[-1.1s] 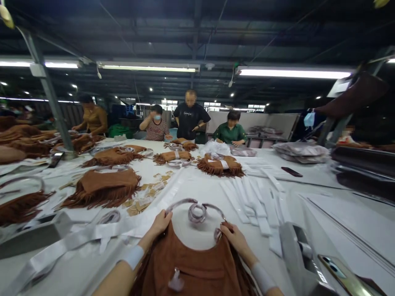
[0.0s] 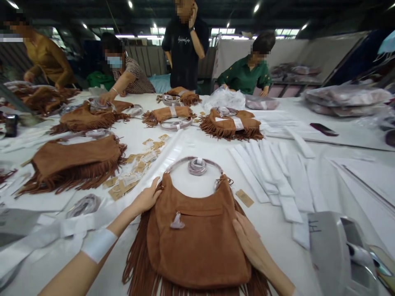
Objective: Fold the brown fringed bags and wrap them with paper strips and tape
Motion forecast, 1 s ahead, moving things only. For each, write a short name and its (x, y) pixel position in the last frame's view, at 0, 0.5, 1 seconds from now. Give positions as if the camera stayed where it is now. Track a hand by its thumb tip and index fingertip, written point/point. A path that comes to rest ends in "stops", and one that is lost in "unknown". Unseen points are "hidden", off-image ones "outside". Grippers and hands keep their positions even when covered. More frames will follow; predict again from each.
brown fringed suede bag: (196, 238) (193, 230) (195, 252)
left hand: (161, 189)/(160, 177) (137, 196)/(139, 187) outside/(186, 287)
right hand: (235, 220)/(232, 209) (230, 219)/(229, 209) outside/(253, 273)

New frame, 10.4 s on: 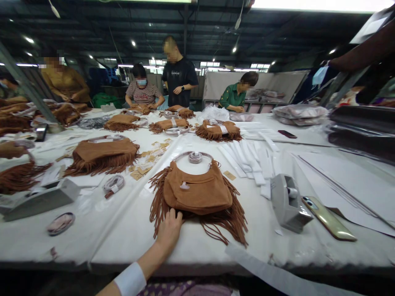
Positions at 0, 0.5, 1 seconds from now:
translucent white paper strip: hidden (228, 266) (186, 215)
left hand: (180, 219)/(179, 218) (180, 210)/(179, 212) (180, 213)/(178, 209)

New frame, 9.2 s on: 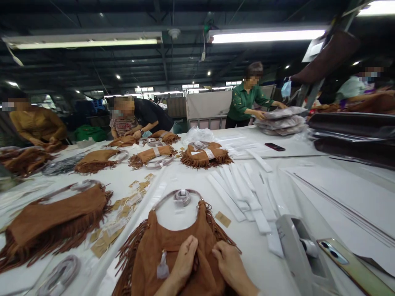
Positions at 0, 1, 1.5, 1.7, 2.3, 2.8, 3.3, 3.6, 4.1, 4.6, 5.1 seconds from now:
brown fringed suede bag: (176, 257) (179, 263) (183, 260) (182, 260) (181, 263) (182, 263) (179, 260) (181, 263) (178, 270) (178, 269) (179, 254)
left hand: (196, 239)/(200, 242) (210, 269)/(212, 244) (210, 270)/(213, 255) (210, 266)/(210, 254) (134, 263)/(134, 271) (139, 257)/(136, 263) (131, 262)/(129, 269) (129, 264)/(127, 270) (133, 279)/(128, 286) (131, 275)/(126, 288) (135, 268)/(132, 269)
right hand: (219, 247)/(217, 255) (220, 249)/(223, 258) (218, 252)/(224, 256) (218, 248)/(225, 250) (215, 238)/(221, 250) (215, 236)/(215, 240) (217, 237)/(219, 242) (220, 242)/(223, 248) (217, 255)/(218, 261) (219, 253)/(221, 261) (219, 245)/(220, 248)

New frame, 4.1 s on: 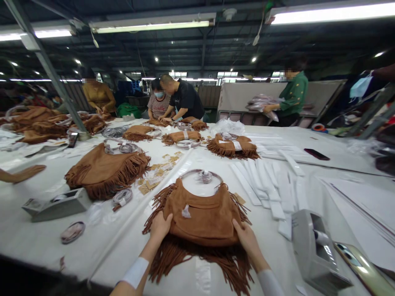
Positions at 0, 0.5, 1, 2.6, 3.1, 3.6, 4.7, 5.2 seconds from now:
brown fringed suede bag: (201, 218) (201, 217) (202, 210) (202, 209) (202, 205) (201, 204) (200, 209) (202, 205)
left hand: (170, 213)/(165, 216) (168, 210)/(165, 216) (170, 208)/(168, 208) (201, 240)/(205, 226) (209, 227)/(210, 223) (202, 224)/(199, 216) (196, 232)/(199, 230) (206, 236)/(197, 232)
right hand: (234, 218)/(233, 224) (235, 217)/(236, 224) (236, 214)/(235, 218) (226, 241)/(221, 227) unknown

